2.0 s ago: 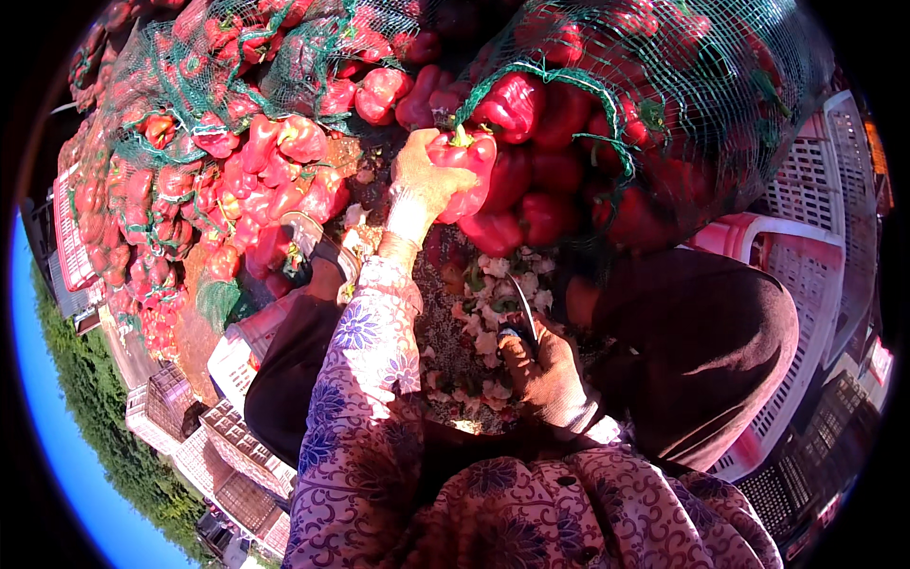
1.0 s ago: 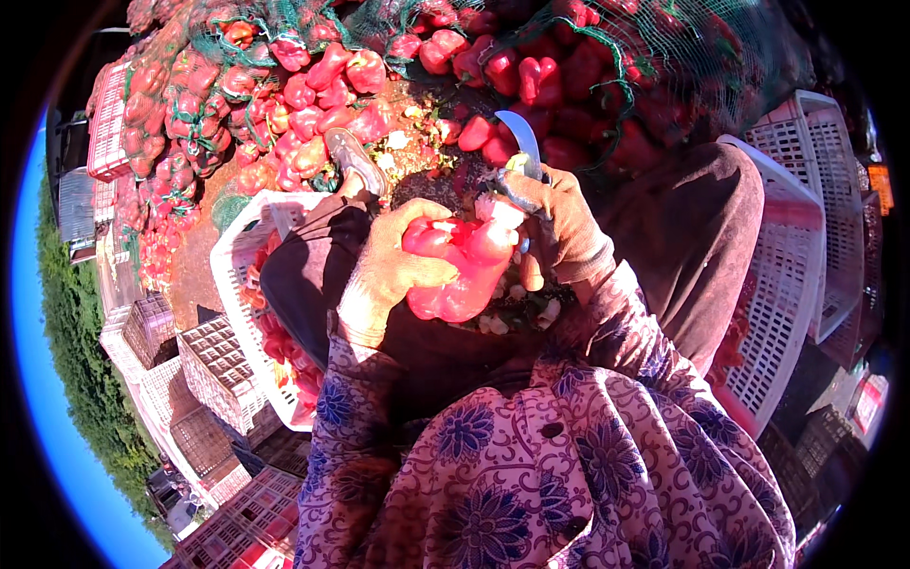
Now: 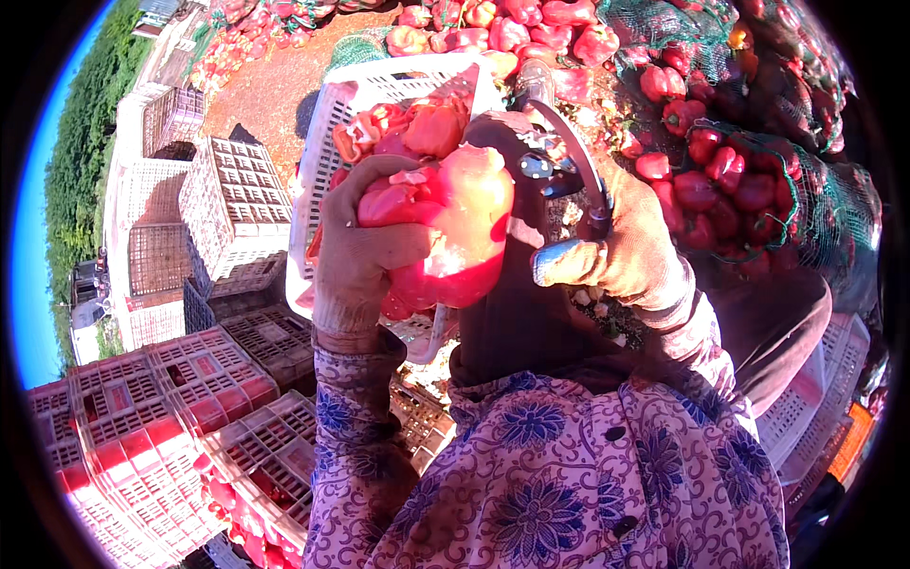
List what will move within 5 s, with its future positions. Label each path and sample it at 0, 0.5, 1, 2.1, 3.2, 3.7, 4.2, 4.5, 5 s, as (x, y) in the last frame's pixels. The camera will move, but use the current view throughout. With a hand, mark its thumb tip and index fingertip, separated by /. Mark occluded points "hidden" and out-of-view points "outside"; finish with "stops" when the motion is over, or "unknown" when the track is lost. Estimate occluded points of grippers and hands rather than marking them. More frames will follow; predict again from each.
curved knife: (583, 164) (741, 206) (745, 232) (783, 260) (706, 206) (722, 232) (737, 266) (753, 276) (747, 258)
large red bell pepper: (444, 230) (667, 259) (689, 272) (708, 296) hidden hidden hidden hidden hidden
left hand: (429, 233)/(423, 166) (664, 266)/(656, 211) (691, 250)/(692, 229) (688, 284)/(709, 280) (397, 299)/(366, 272) (407, 286)/(387, 276) (498, 89)/(491, 80) (720, 173)/(703, 138) (730, 172)/(723, 155)
right hand: (561, 242)/(560, 158) (692, 262)/(690, 212) (726, 257)/(699, 227) (733, 284)/(743, 246) (658, 222)/(660, 196) (685, 231)/(685, 216) (726, 261)/(716, 254) (742, 270)/(732, 262) (734, 259)/(729, 253)

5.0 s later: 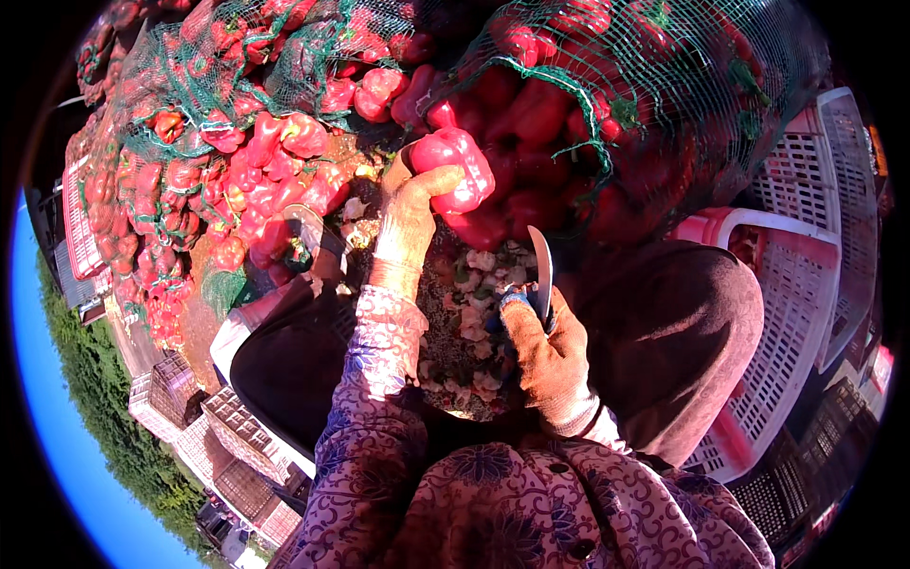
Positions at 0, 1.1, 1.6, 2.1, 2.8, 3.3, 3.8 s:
curved knife: (543, 273) (471, 344) (480, 341) (460, 322) (414, 410) (376, 420) (465, 336)
red bell pepper: (452, 169) (436, 379) (433, 367) (412, 360) (400, 406) (381, 410) (212, 424)
left hand: (452, 174)/(442, 145) (431, 405)/(419, 358) (403, 370)/(400, 342) (358, 376)/(398, 349) (367, 388)/(386, 375) (361, 376)/(369, 363) (200, 418)/(200, 413)
right hand: (512, 309)/(504, 302) (441, 413)/(445, 337) (450, 393)/(444, 358) (439, 340)/(469, 288) (408, 437)/(388, 401) (381, 469)/(369, 426) (450, 371)/(441, 343)

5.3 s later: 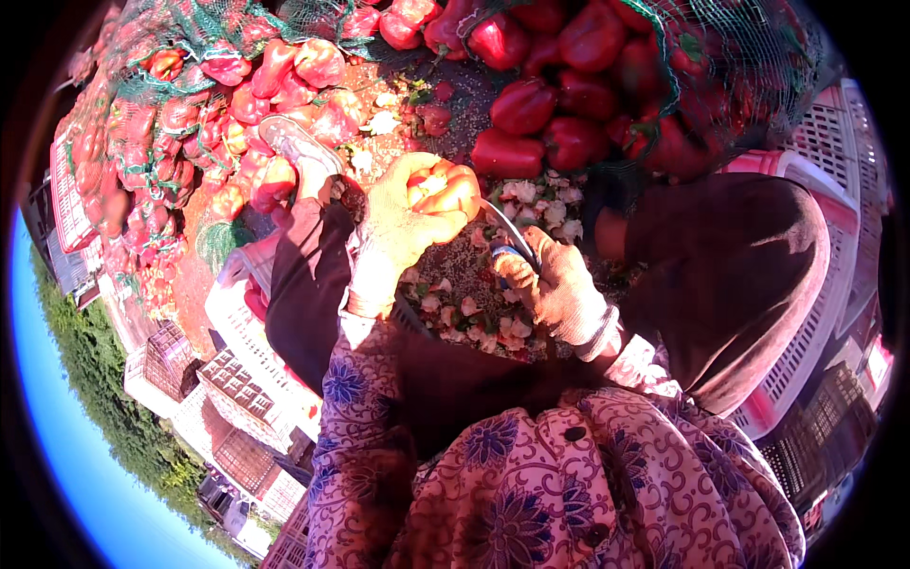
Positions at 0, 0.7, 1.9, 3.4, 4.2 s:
curved knife: (512, 235) (524, 254) (545, 238) (490, 292) (455, 284)
small orange-red bell pepper: (444, 193) (474, 312) (537, 287) (469, 310) (382, 340)
left hand: (449, 212)/(433, 161) (485, 358)/(413, 269) (639, 367)/(640, 267) (453, 273)/(462, 251) (388, 320)/(337, 309)
right hand: (501, 261)/(499, 255) (522, 309)/(485, 260) (502, 270)/(501, 255) (473, 336)/(474, 303) (448, 345)/(440, 319)

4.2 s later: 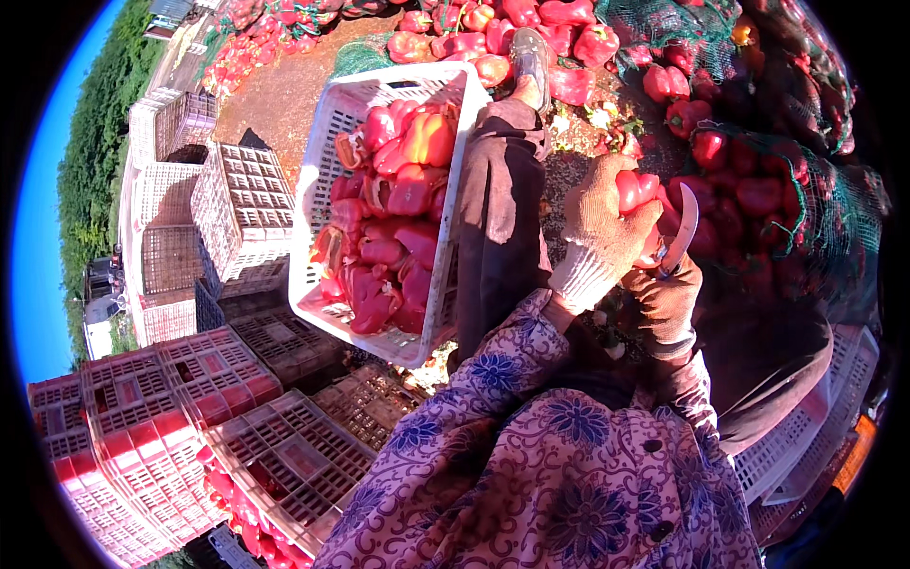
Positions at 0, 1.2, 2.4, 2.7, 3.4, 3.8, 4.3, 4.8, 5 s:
curved knife: (684, 228) (693, 273) (674, 262) (654, 294) (709, 285) (740, 254) (705, 244) (655, 259) (692, 266)
red bell pepper: hidden (645, 231) (648, 236) (612, 194) (660, 289) (664, 268) (656, 254) (642, 247) (648, 256)
left hand: (656, 204)/(631, 165) (644, 232)/(650, 211) (669, 273)/(661, 200) (624, 202)/(612, 172) (675, 290)/(678, 269) (633, 242)/(645, 245) (648, 229)/(658, 227) (659, 251)/(659, 236) (662, 258)/(661, 243)
right hand: (625, 268)/(638, 245) (680, 270)/(677, 267) (658, 287)/(661, 272) (641, 313)/(645, 296) (668, 318)/(675, 281) (691, 291)/(692, 274) (700, 252)/(697, 233) (635, 298)/(660, 252) (650, 307)/(659, 267)

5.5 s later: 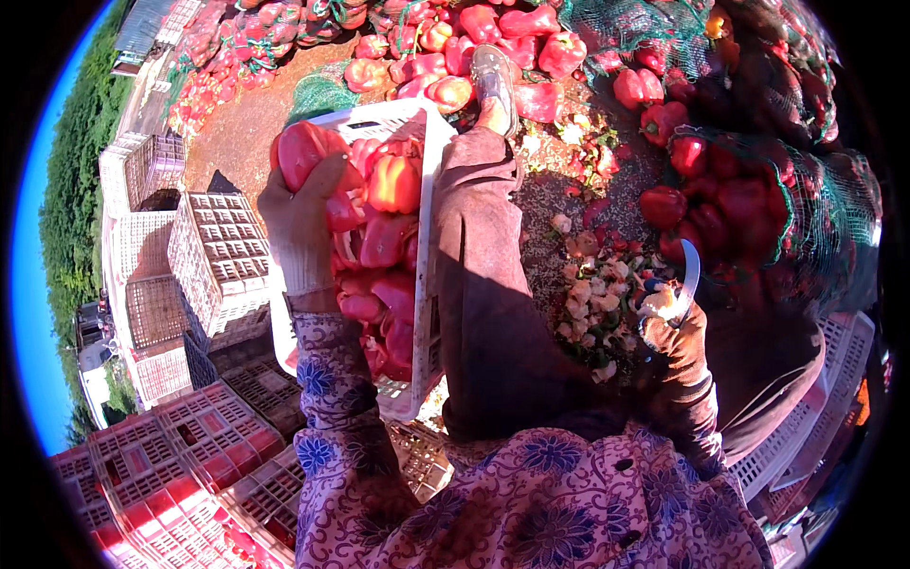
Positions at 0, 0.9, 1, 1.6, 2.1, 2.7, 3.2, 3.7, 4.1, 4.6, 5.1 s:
curved knife: (688, 282) (707, 292) (710, 302) (689, 276) (629, 326) (698, 275) (674, 300) (694, 279) (667, 287) (678, 262) (675, 248)
red bell pepper: (663, 206) (663, 206) (664, 203) (667, 214) (641, 226) (670, 295) (637, 303) (644, 309) (641, 333) (659, 315) (652, 291)
left hand: (334, 166)/(317, 156) (651, 210)/(654, 164) (654, 222)/(661, 180) (667, 243)/(667, 198) (640, 245)/(638, 205) (670, 320)/(664, 283) (642, 298)/(639, 283) (636, 291)/(635, 271) (594, 324)/(581, 289) (413, 176)/(387, 152) (402, 175)/(393, 158)
right hand: (654, 304)/(654, 284) (685, 288)/(678, 285) (690, 295)/(683, 290) (674, 285)/(673, 279) (622, 343)/(621, 325) (691, 288)/(664, 283) (637, 341)/(639, 305) (677, 334)/(652, 315) (640, 378)/(628, 323) (652, 317)/(648, 289) (666, 284)/(646, 267)

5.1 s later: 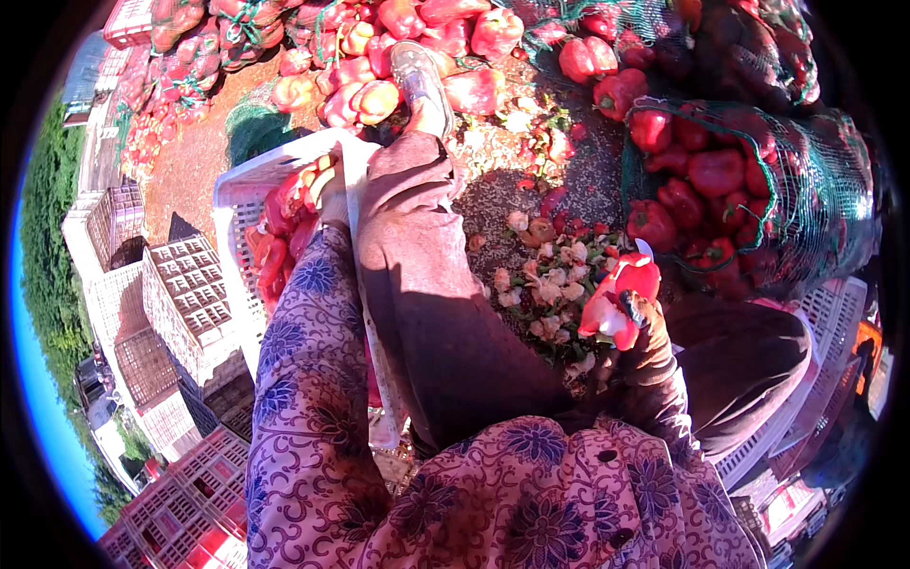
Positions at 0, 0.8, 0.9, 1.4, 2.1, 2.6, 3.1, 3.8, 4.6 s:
curved knife: (644, 252) (574, 311) (567, 289) (615, 314) (608, 306) (622, 298) (574, 339) (710, 312) (683, 289)
red bell pepper: (620, 300) (566, 288) (568, 292) (575, 329) (575, 313) (573, 308) (400, 321) hidden hidden
red bell pepper: (651, 225) (651, 225) (651, 225) (651, 225) (651, 225) (651, 225) (651, 225) (652, 221) (608, 244)
left hand: (347, 189)/(336, 171) (560, 287)/(563, 262) (571, 294)/(578, 265) (575, 332)/(575, 298) (571, 308)/(570, 281) (589, 308)/(587, 284) (327, 330)/(371, 294) (648, 228)/(645, 197) (628, 252)/(617, 232)
right hand: (634, 296)/(613, 270) (568, 354)/(580, 306) (567, 340)/(577, 296) (577, 359)/(576, 334) (560, 355)/(568, 329) (569, 337)/(574, 316) (507, 400)/(501, 376) (687, 322)/(677, 315) (670, 302)/(662, 298)

